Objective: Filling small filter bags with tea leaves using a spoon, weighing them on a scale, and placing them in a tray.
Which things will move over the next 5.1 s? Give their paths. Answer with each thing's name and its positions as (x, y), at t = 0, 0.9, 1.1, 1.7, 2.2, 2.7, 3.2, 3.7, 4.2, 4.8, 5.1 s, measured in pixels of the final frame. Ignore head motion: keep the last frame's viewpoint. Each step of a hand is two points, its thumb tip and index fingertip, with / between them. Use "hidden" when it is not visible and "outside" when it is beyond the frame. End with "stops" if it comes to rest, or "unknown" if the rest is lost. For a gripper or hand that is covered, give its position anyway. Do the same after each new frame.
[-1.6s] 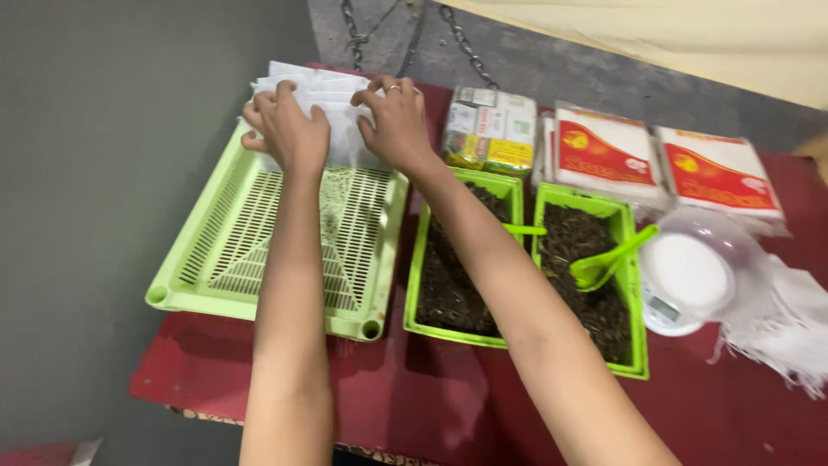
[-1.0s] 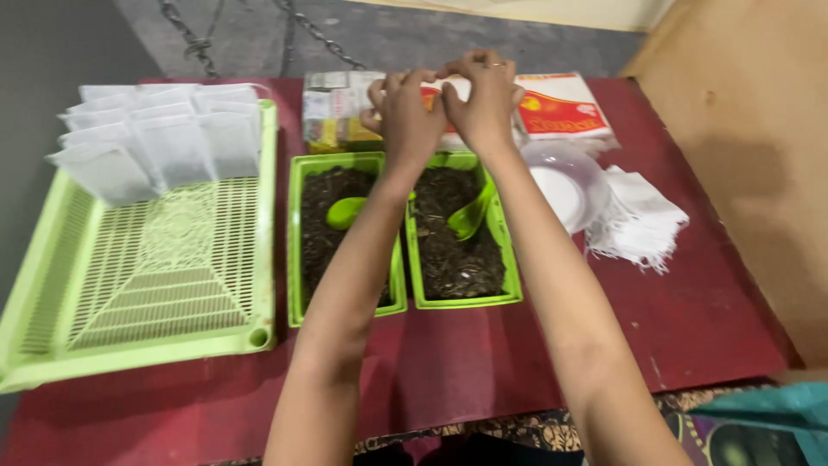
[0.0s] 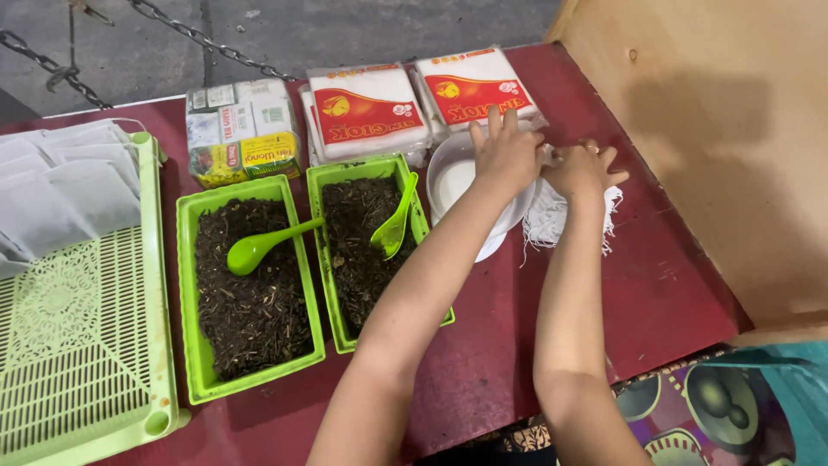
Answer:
white drawstring filter bag: (551, 163) (530, 142) (484, 135) (325, 183) (310, 240) (309, 253) (332, 249) (321, 251) (319, 224) (315, 248) (314, 252)
left hand: (543, 152)/(540, 143) (521, 122)/(520, 111) (469, 111)/(468, 103) (268, 167)/(273, 168) (266, 204)/(267, 181) (280, 239)/(286, 234) (308, 245)/(308, 233) (293, 237)/(297, 231) (300, 240)/(268, 206) (295, 233)/(297, 231) (300, 234)/(303, 230)
right hand: (547, 169)/(551, 157) (529, 120)/(524, 119) (482, 115)/(481, 104) (369, 219)/(335, 154) (335, 210)/(332, 208) (315, 228)/(312, 224) (314, 237)/(328, 228) (350, 237)/(316, 223) (334, 234)/(338, 225) (342, 229)/(338, 223) (332, 240)/(314, 229)

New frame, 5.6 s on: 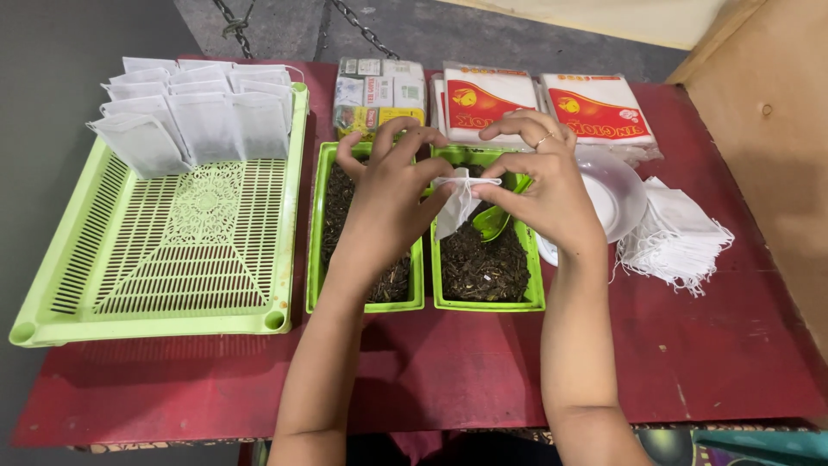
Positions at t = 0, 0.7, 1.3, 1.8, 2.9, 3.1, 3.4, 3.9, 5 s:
white drawstring filter bag: (457, 201) (466, 181) (463, 187) (481, 173) (483, 172) (480, 164) (475, 162) (473, 177) (456, 184)
left hand: (448, 189)/(448, 181) (455, 179)/(450, 174) (436, 187)/(436, 182) (455, 200)/(448, 198) (443, 172)/(442, 176) (451, 177)/(446, 173) (477, 196)/(452, 120) (454, 196)/(455, 175) (433, 199)/(436, 171)
right hand: (468, 191)/(487, 188) (474, 181)/(485, 173) (472, 200)/(478, 165) (503, 151)/(504, 150) (485, 185)/(488, 136) (497, 159)/(499, 152) (498, 166)/(498, 155) (490, 177)/(489, 160) (492, 197)/(486, 150)

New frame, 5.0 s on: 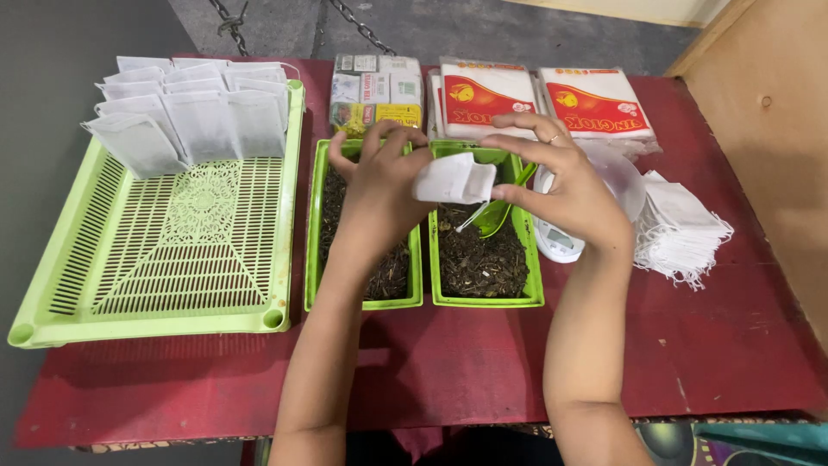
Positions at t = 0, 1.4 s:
white drawstring filter bag: (454, 180) (435, 168)
green plastic spoon: (498, 211) (506, 177)
left hand: (431, 195)/(433, 166) (396, 183)/(406, 161)
right hand: (490, 192)/(483, 145) (519, 182)/(516, 169)

